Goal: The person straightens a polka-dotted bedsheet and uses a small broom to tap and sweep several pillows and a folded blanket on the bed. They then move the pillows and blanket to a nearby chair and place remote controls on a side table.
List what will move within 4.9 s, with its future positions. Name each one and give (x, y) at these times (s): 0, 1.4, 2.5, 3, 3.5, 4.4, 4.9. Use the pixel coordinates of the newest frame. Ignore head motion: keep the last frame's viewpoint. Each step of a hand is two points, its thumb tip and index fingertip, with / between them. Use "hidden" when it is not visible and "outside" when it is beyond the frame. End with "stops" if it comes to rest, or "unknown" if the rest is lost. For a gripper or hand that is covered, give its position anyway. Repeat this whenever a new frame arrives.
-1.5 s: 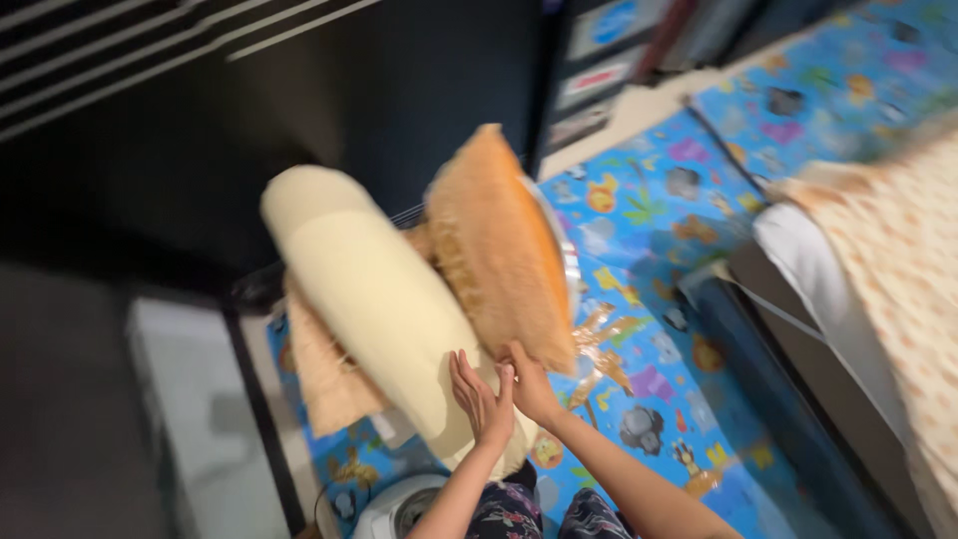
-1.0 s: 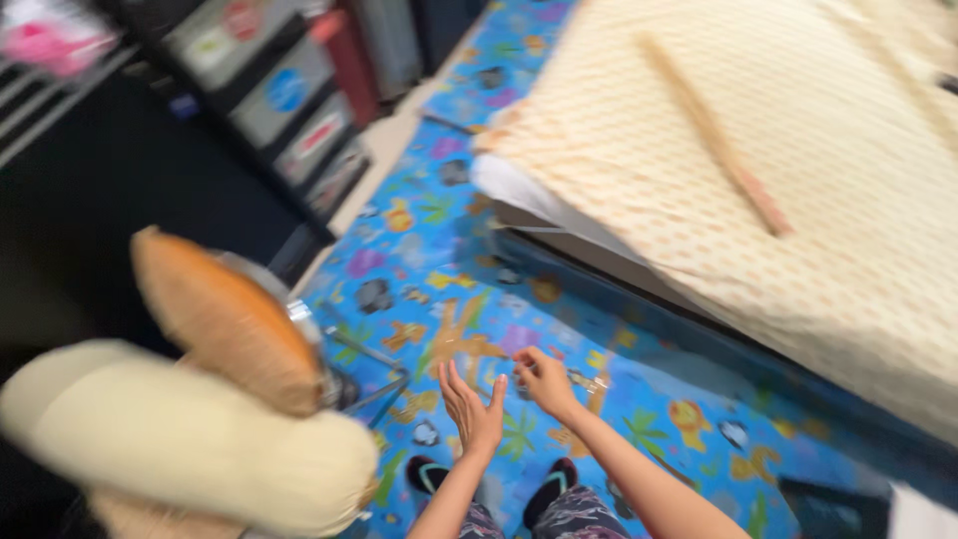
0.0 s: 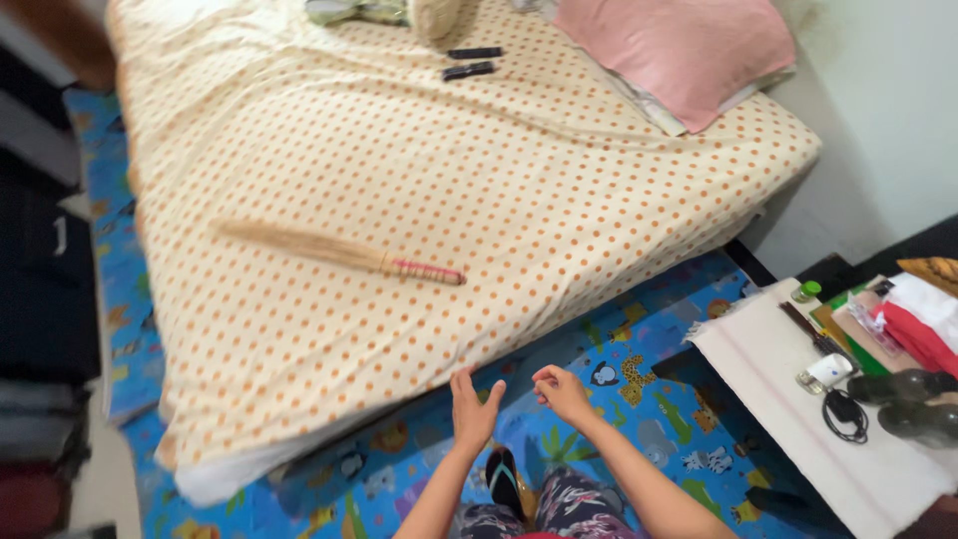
pink towel: (681, 48) (681, 48) (669, 33) (679, 11) (605, 57) (451, 340) (517, 326)
left hand: (501, 384)/(471, 368) (632, 141)/(614, 139) (643, 95)/(625, 103) (655, 85)/(637, 90) (638, 63)/(629, 52) (497, 441)/(478, 461) (530, 411)/(524, 414)
right hand: (538, 384)/(535, 382) (684, 161)/(681, 165) (696, 93)/(715, 95) (691, 76)/(695, 91) (643, 71)/(638, 68) (331, 212)/(327, 212) (455, 271)/(454, 274)

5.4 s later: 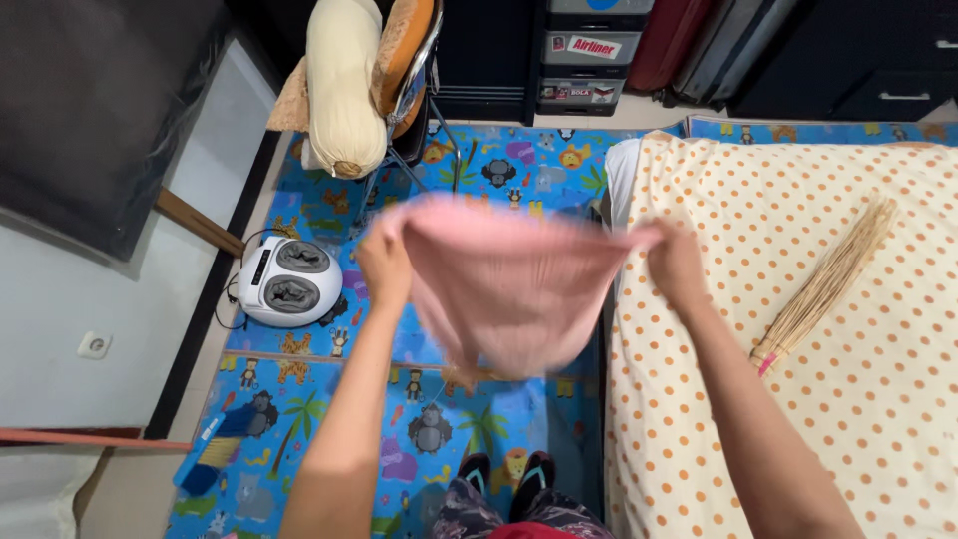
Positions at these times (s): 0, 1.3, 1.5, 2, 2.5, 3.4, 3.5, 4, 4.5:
pink towel: (509, 284) (454, 174) (432, 142) (494, 74) (427, 74) (413, 78) stops
left hand: (392, 229)/(401, 222) (414, 78)/(426, 89) (407, 24)/(419, 42) (416, 58)/(406, 60) (338, 62)/(324, 63) (385, 73)/(367, 63) (393, 79)/(377, 67) (498, 155)/(501, 135) (642, 296)/(658, 276)
right hand: (660, 245)/(645, 238) (438, 106)/(435, 89) (425, 54)/(429, 61) outside outside (472, 63)/(479, 40) (480, 77)/(489, 55) (571, 179)/(591, 161) (688, 380)/(722, 376)

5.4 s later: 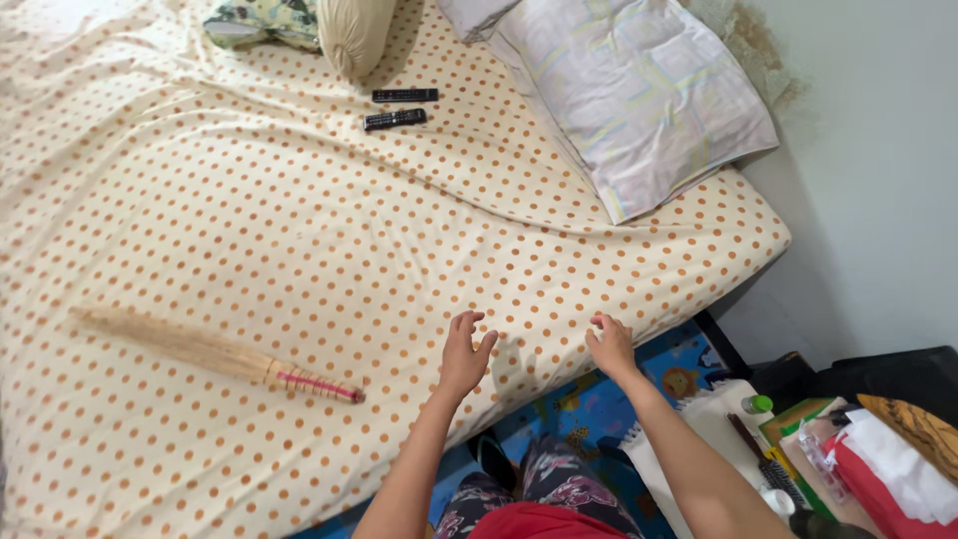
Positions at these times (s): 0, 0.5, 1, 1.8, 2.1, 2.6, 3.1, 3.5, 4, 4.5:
pastel patterned pillow: (636, 97) (636, 97) (636, 97) (640, 60) (618, 26) (430, 330) outside outside (126, 489) (12, 513)
left hand: (496, 334)/(482, 316) (520, 259)/(507, 247) (556, 209)/(542, 203) (554, 215)/(540, 213) (563, 210)/(532, 203) (425, 375)/(379, 369) outside outside outside (41, 514)/(50, 486)
right hand: (587, 333)/(594, 318) (599, 269)/(611, 255) (637, 198)/(650, 198) (626, 134)/(623, 143) (601, 49)/(595, 53) (347, 317)/(345, 324) outside outside (233, 413)/(253, 385) (65, 387)/(71, 391)

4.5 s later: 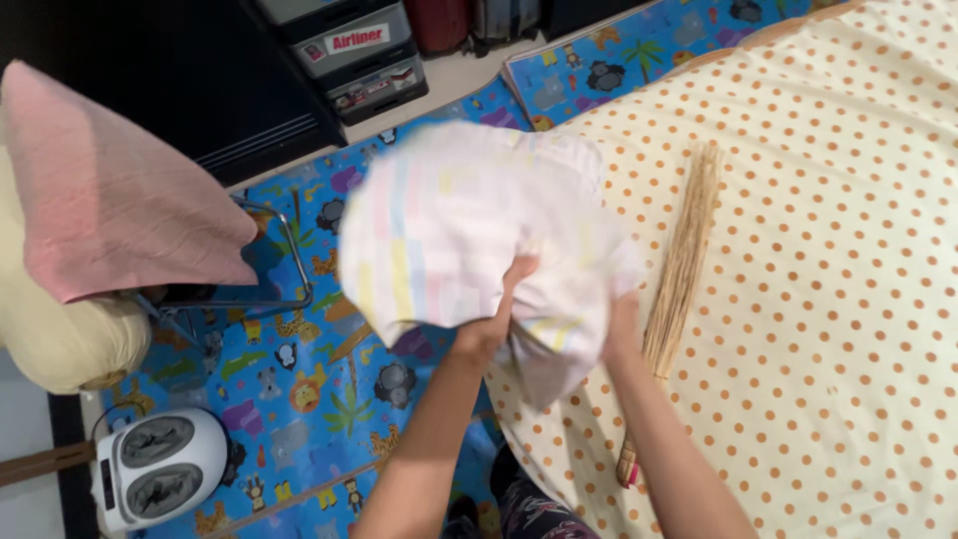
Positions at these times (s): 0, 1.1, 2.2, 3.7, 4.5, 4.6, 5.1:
pastel patterned pillow: (486, 247) (524, 236) (527, 249) (560, 308) (542, 302) (536, 310) (530, 303)
small stick broom: (674, 299) (874, 312) (584, 281) (955, 520) (488, 222) (528, 306) (884, 488)
left hand: (485, 276)/(506, 259) (429, 355)/(425, 365) (402, 409)/(402, 413) (477, 348)/(451, 301) (444, 342)/(429, 343) (439, 360)/(435, 374) (424, 351)/(425, 357)
right hand: (611, 278)/(600, 261) (815, 328)/(835, 347) (525, 389)/(550, 374) (710, 476)/(748, 449) (543, 390)/(563, 363) (567, 441)/(584, 415) (710, 415)/(735, 421)

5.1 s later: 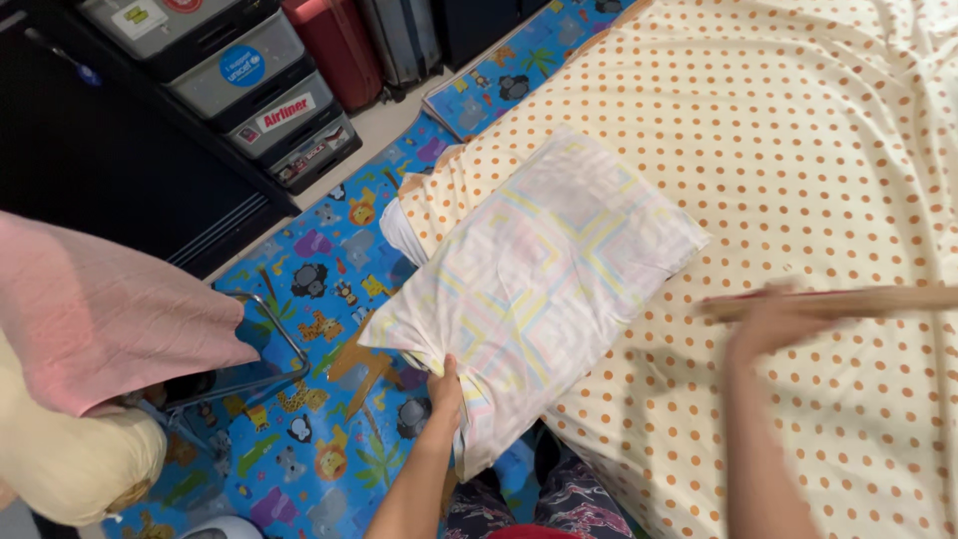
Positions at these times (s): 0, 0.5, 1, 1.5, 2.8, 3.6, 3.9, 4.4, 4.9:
pastel patterned pillow: (531, 292) (532, 300) (533, 295) (528, 289) (334, 357) (7, 308) outside (37, 295) (74, 304)
small stick broom: (868, 302) (511, 310) (481, 306) (737, 269) hidden hidden hidden hidden hidden
left hand: (453, 357)/(455, 367) (450, 370)/(449, 377) (454, 371)/(452, 378) (451, 367)/(450, 375) outside/(224, 507) outside outside (12, 436)/outside (146, 426)/(111, 420)
right hand: (713, 308)/(736, 307) (608, 392)/(609, 363) (560, 429)/(561, 409) (661, 344)/(695, 355) (259, 337)/(268, 304) outside outside (72, 342)/(110, 350) (156, 374)/(164, 379)

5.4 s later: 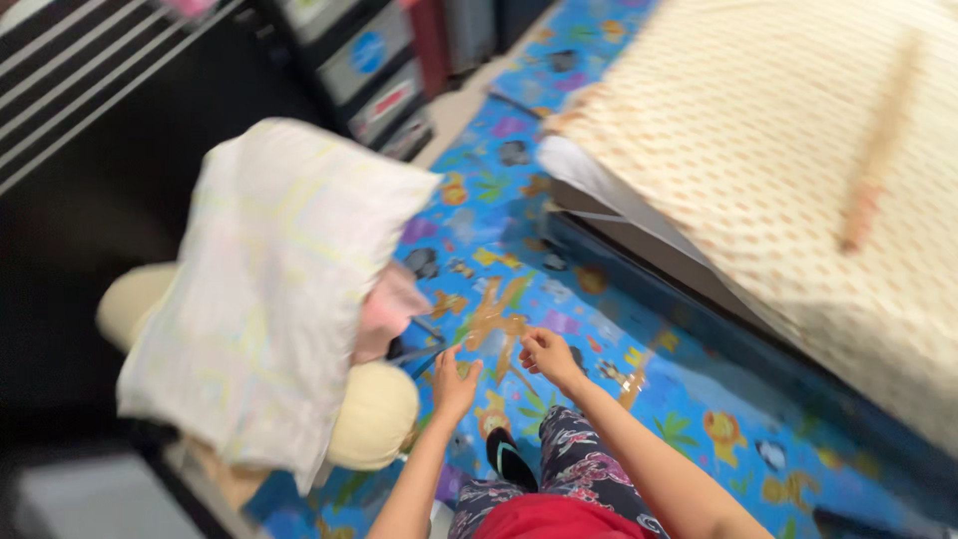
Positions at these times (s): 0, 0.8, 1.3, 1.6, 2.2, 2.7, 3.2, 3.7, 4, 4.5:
left hand: (479, 363)/(459, 347) (768, 426)/(755, 405) (856, 415)/(843, 399) (895, 356)/(881, 345) outside outside outside outside outside outside
right hand: (525, 338)/(523, 345) (818, 469)/(804, 469) (896, 479)/(880, 477) (927, 431)/(911, 430) outside outside outside outside outside outside

